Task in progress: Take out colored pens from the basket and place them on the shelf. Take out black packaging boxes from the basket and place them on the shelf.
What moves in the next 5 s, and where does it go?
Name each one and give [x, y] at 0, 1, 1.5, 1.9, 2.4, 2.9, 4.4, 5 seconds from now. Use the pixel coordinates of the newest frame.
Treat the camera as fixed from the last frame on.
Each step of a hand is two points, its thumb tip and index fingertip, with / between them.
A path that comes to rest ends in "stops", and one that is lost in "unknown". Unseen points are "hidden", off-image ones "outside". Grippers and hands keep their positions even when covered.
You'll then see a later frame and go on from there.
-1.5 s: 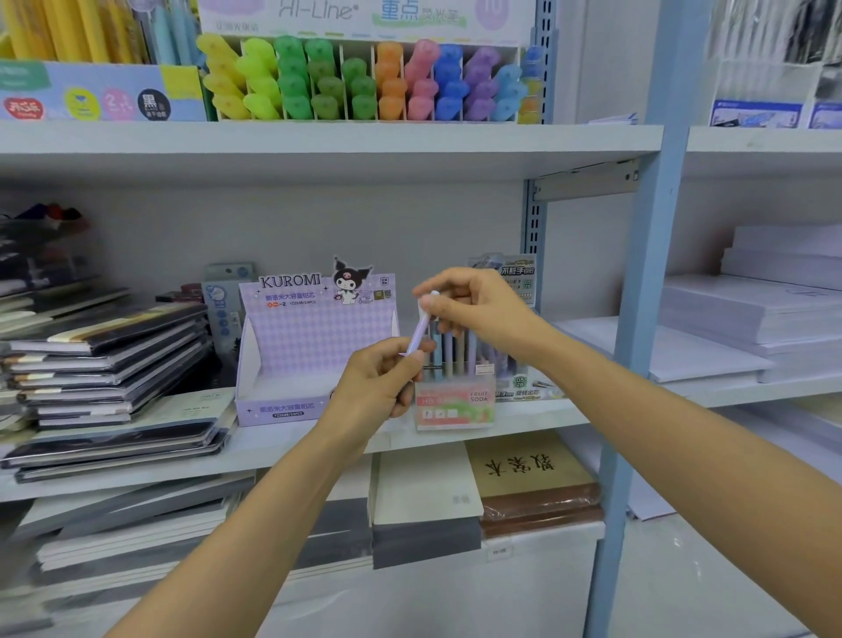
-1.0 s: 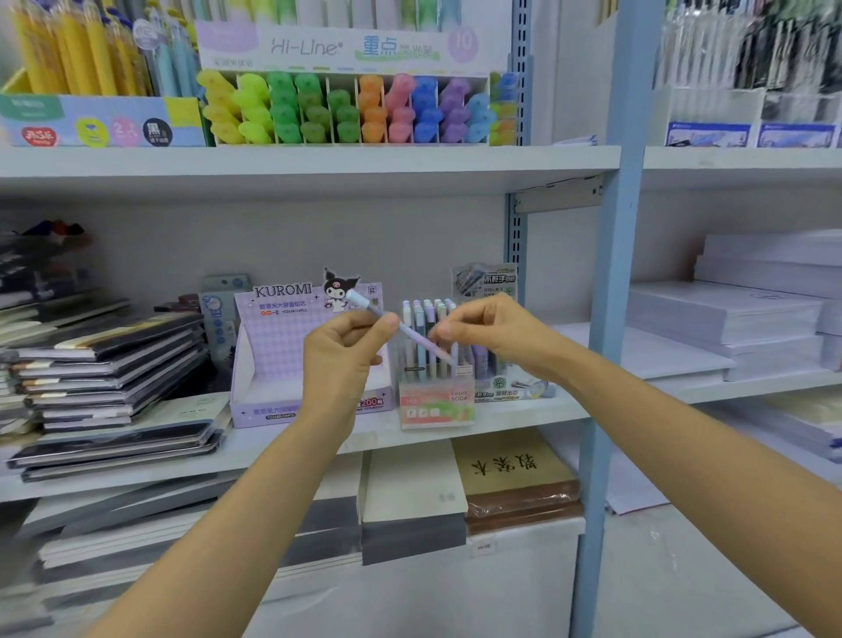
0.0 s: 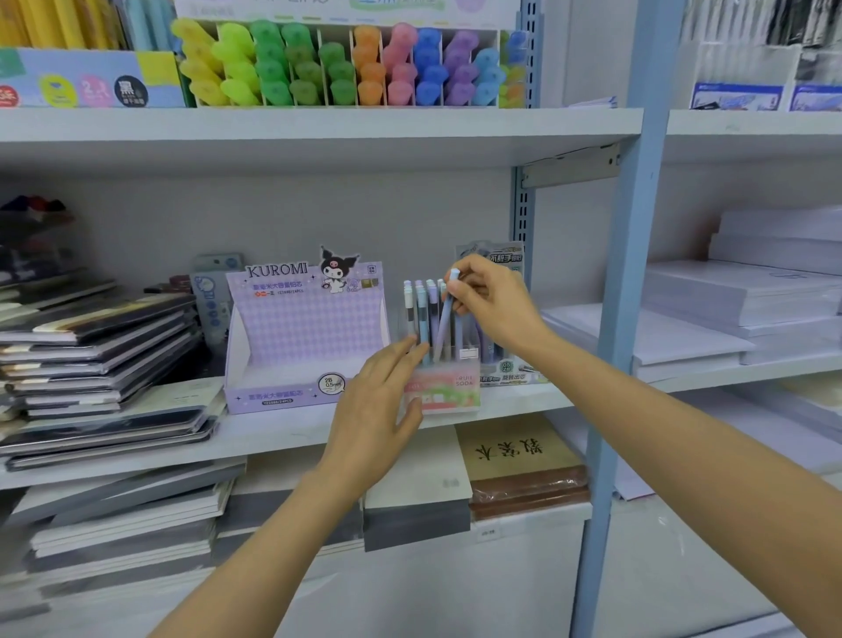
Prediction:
blue and lilac pen: [445, 317] [431, 337] hidden hidden hidden hidden hidden hidden
left hand: [419, 395]/[424, 341] [380, 495]/[381, 457] outside outside outside outside outside outside
right hand: [452, 283]/[448, 286] [416, 443]/[404, 437] outside outside outside outside outside outside

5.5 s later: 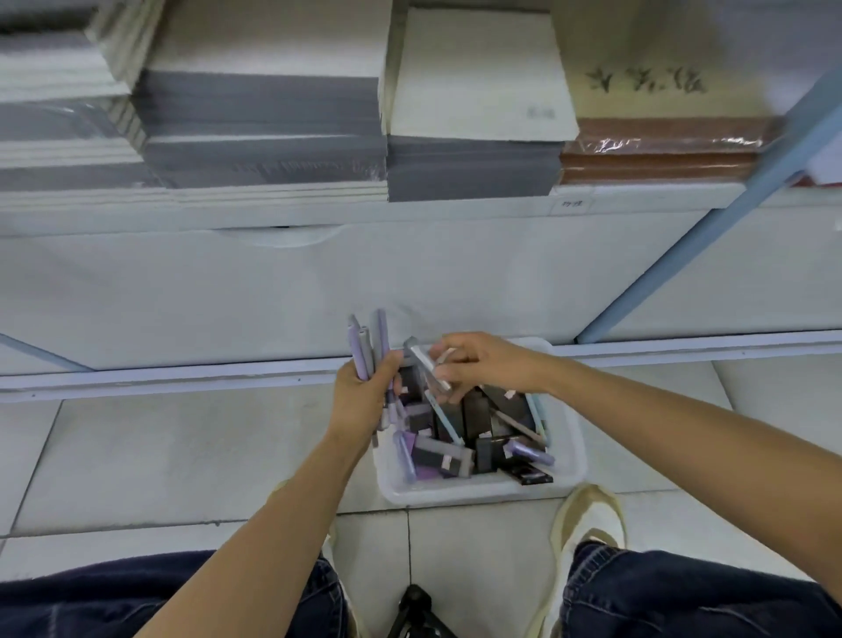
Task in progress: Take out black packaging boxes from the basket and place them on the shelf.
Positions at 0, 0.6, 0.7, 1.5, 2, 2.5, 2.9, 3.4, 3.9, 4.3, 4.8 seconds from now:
bunch of purple and gray pens: [370, 359] outside outside outside outside outside outside hidden hidden hidden hidden
small gray pencil lead case: [428, 370] outside hidden outside outside outside hidden hidden hidden hidden hidden
left hand: [398, 351]/[394, 380] outside/[685, 46] outside outside outside outside unknown
right hand: [436, 372]/[426, 365] outside unknown

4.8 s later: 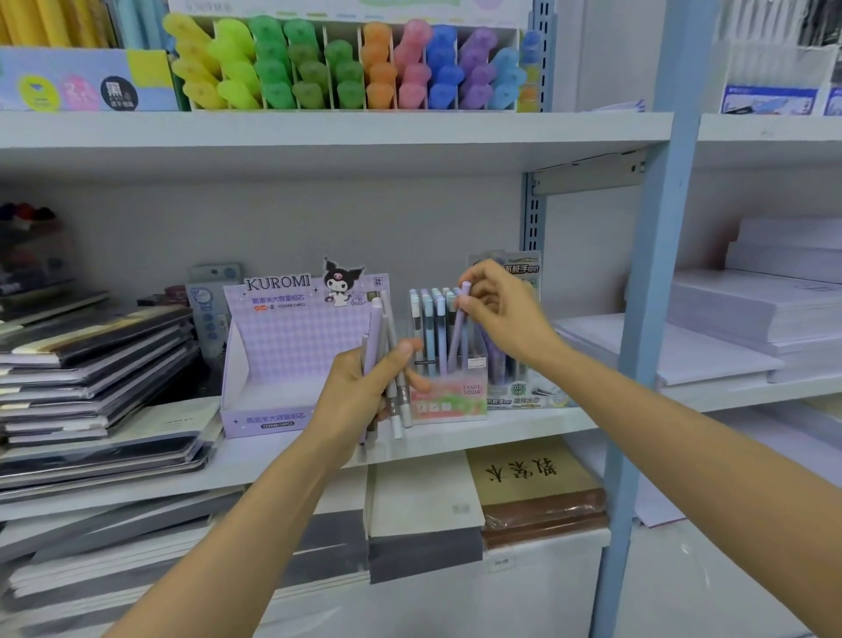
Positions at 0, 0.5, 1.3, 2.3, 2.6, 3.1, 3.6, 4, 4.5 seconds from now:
bunch of purple and gray pens: [383, 362] [386, 369] [355, 380] [387, 365] [381, 366] [389, 371] [324, 365] [341, 362] [350, 379]
gray pen: hidden [402, 362] [444, 332] [468, 323] [474, 327] hidden hidden hidden hidden
pale gray pen with white tip: hidden hidden hidden [408, 390] [401, 362] [412, 371] [411, 322] [425, 389] [441, 307]
left hand: [404, 342]/[420, 347] [409, 343]/[430, 356] [398, 338]/[408, 356] [412, 351]/[412, 353] [410, 352]/[412, 367] [423, 360]/[421, 371] [373, 333]/[368, 349] [394, 345]/[391, 353] [381, 360]/[391, 360]
right hand: [460, 300]/[461, 291] [452, 309]/[453, 304] [498, 316]/[494, 318] [475, 295]/[471, 274] [475, 305]/[473, 287] [458, 287]/[456, 269] [470, 308]/[466, 302] [435, 326]/[413, 323] [473, 240]/[467, 247]

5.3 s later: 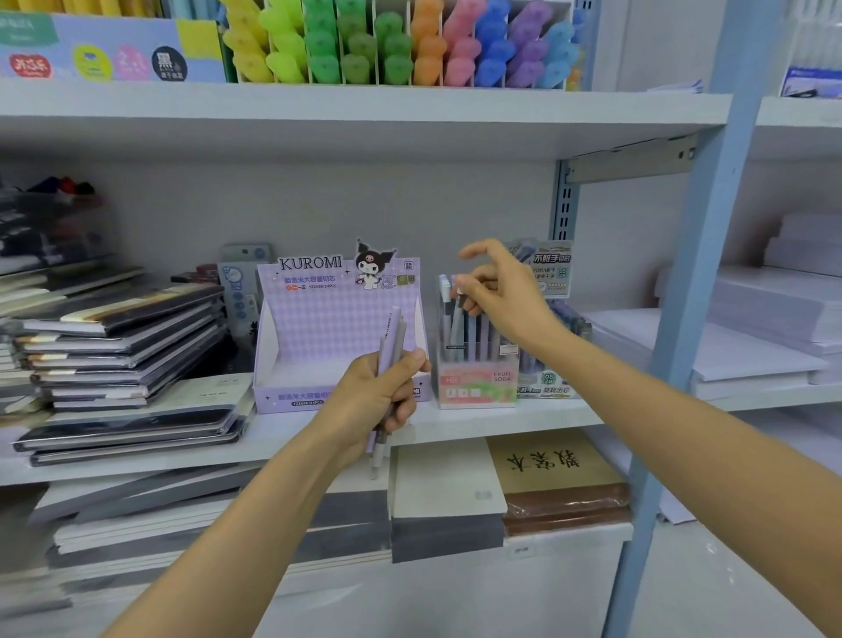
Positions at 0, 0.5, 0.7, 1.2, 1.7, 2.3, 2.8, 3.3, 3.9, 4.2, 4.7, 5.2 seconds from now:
bunch of purple and gray pens: [388, 376] [397, 380] [412, 386] [441, 383] [388, 377] [414, 371] [409, 386] [409, 385] [390, 379] [384, 359] [417, 376] [415, 376]
purple pen: [385, 362] [392, 370] [408, 372] [459, 366] [450, 324] [521, 287] [490, 324] [482, 343] hidden hidden hidden hidden
gray pen: hidden hidden hidden hidden hidden hidden [425, 354] [432, 353] [460, 325] [459, 342] [502, 311] [501, 332]
clear pen holder with pink label: [478, 375] [478, 376] [487, 387] [494, 392] stops
left hand: [422, 350]/[426, 369] [426, 358]/[427, 371] [442, 359]/[441, 378] [478, 374]/[469, 391] [431, 314]/[423, 323] [429, 329]/[444, 345] [429, 343]/[434, 363] [442, 344]/[438, 363] [431, 339]/[430, 343] [434, 312]/[430, 319] [430, 345]/[445, 344] [427, 345]/[450, 350]
right hand: [460, 276]/[460, 268] [455, 331]/[453, 327] [473, 352]/[469, 356] [478, 287]/[477, 296] [502, 362]/[494, 360] [540, 232]/[528, 238] [493, 283]/[485, 291] [473, 312]/[471, 295] [525, 301]/[528, 304] [494, 343]/[486, 347] [522, 251]/[508, 255] [507, 296]/[499, 305]

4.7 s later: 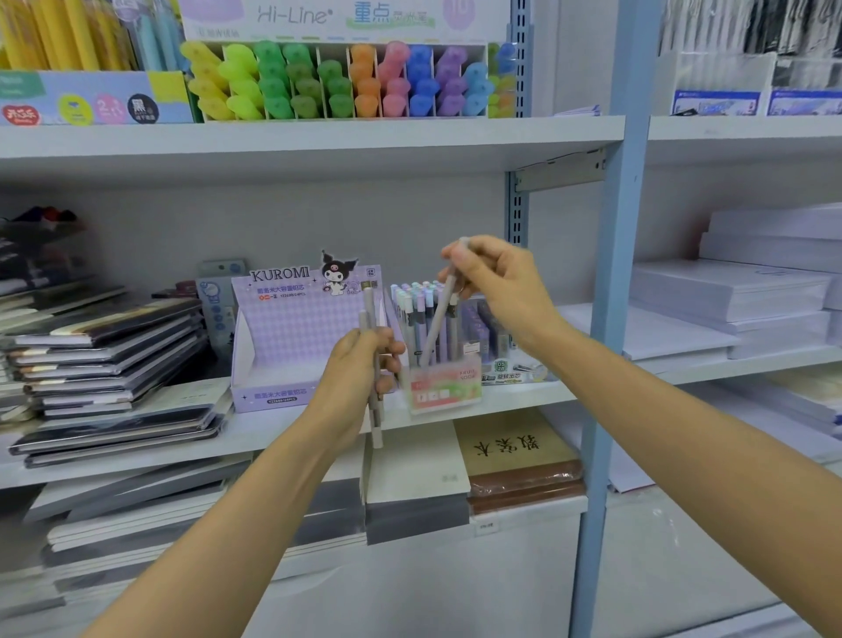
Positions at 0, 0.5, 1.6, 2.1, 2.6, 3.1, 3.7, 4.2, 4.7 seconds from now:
gray pen: [441, 305] [448, 325] hidden hidden hidden hidden hidden hidden hidden
gray pen: hidden [375, 339] [407, 319] [413, 355] [454, 303] [459, 324] hidden hidden hidden
gray pen: hidden [367, 381] [357, 365] [355, 340] [378, 343] [385, 333] [406, 335] [400, 325] [434, 326]
left hand: [383, 339]/[396, 337] [380, 338]/[401, 342] [395, 340]/[399, 335] [403, 327]/[401, 326] [375, 338]/[405, 337] [390, 343]/[411, 350] [400, 348]/[403, 359] [393, 330]/[392, 319] [428, 328]/[428, 312]
right hand: [453, 253]/[442, 257] [452, 293]/[446, 302] [455, 285]/[448, 280] [423, 320]/[412, 319] [490, 244]/[485, 248] [471, 282]/[465, 288] [455, 275]/[446, 267] [447, 328]/[439, 326] [431, 292]/[420, 288]

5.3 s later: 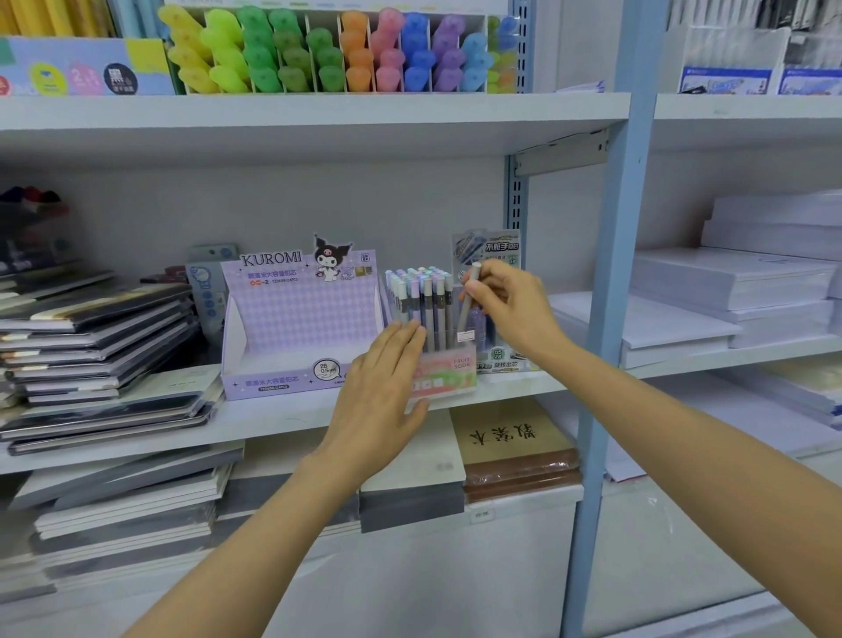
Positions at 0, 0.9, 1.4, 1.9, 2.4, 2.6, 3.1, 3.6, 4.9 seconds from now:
left hand: [428, 392]/[421, 322] [391, 558]/[397, 523] outside outside outside outside outside outside outside
right hand: [469, 283]/[464, 287] [410, 461]/[399, 463] outside outside outside outside outside outside outside

